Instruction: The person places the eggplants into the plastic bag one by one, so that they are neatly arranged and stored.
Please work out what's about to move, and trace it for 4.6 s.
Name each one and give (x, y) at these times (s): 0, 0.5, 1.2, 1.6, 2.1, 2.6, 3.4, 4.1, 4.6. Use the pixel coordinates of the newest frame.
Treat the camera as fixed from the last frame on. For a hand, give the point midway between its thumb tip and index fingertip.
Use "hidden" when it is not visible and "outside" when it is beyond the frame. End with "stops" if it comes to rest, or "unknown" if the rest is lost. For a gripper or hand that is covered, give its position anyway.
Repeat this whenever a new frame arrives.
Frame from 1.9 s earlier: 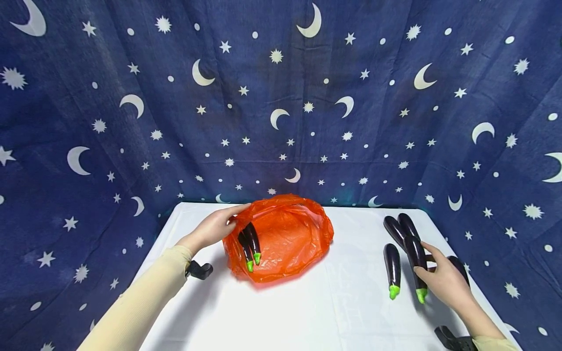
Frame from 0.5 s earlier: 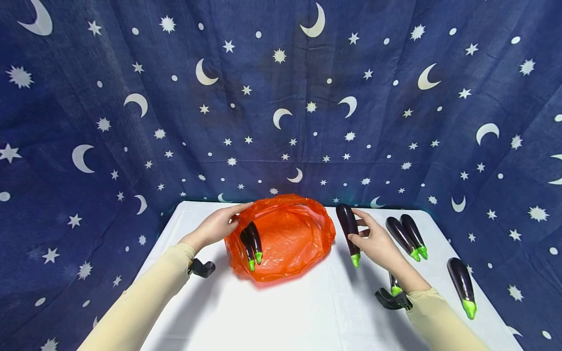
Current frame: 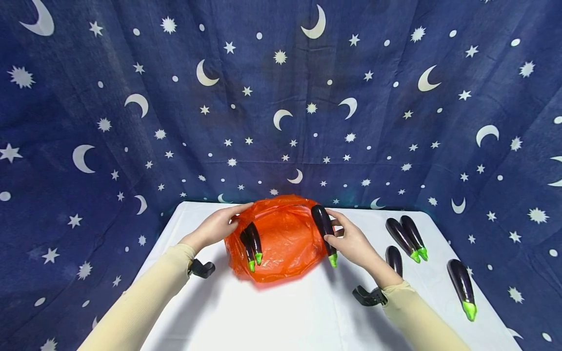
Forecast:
dark purple eggplant with green stem: (326, 233) (300, 237) (277, 235) (272, 231) (266, 233) (263, 234) stops
right hand: (328, 224) (300, 229) (277, 227) (272, 225) (266, 226) (264, 225) (263, 228) (266, 227) (267, 226)

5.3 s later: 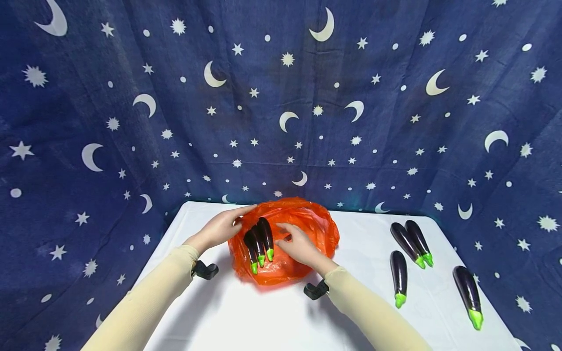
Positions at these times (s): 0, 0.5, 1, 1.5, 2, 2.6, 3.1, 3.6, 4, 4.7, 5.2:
right hand: (277, 234) (297, 238) (320, 243) (358, 244) (390, 247) (402, 261) (404, 265) (404, 267) (404, 269) (412, 273) (411, 272)

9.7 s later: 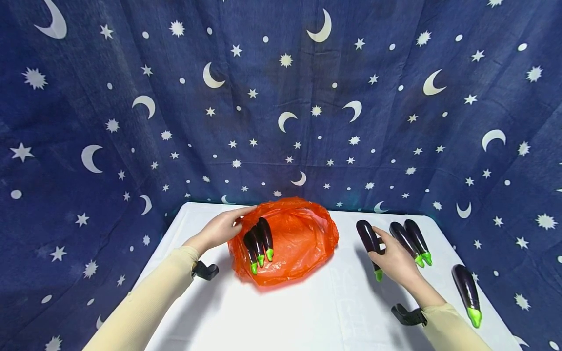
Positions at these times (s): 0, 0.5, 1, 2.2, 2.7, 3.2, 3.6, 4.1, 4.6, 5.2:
dark purple eggplant with green stem: (371, 248) (353, 239) (330, 236) (289, 233) (282, 231) (279, 230) (278, 230) stops
right hand: (375, 242) (357, 233) (333, 229) (290, 227) (282, 226) stops

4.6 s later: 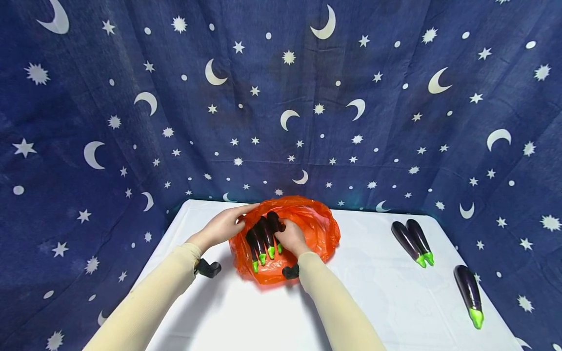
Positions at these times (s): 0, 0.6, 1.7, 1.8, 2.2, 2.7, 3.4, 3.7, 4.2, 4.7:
right hand: (278, 227) (281, 226) (291, 230) (296, 231) (313, 228) (353, 224) (407, 235) (419, 242) (444, 255) (465, 272)

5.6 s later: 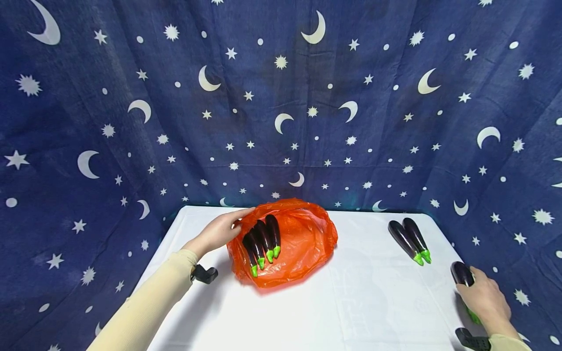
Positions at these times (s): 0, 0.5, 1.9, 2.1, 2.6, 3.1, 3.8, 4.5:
dark purple eggplant with green stem: (465, 289) (464, 289) (462, 288) (462, 288) (463, 289) (456, 274) (437, 261) (403, 247)
right hand: (474, 281) (475, 284) (472, 289) (472, 289) (472, 289) (466, 274) (447, 257) (411, 244)

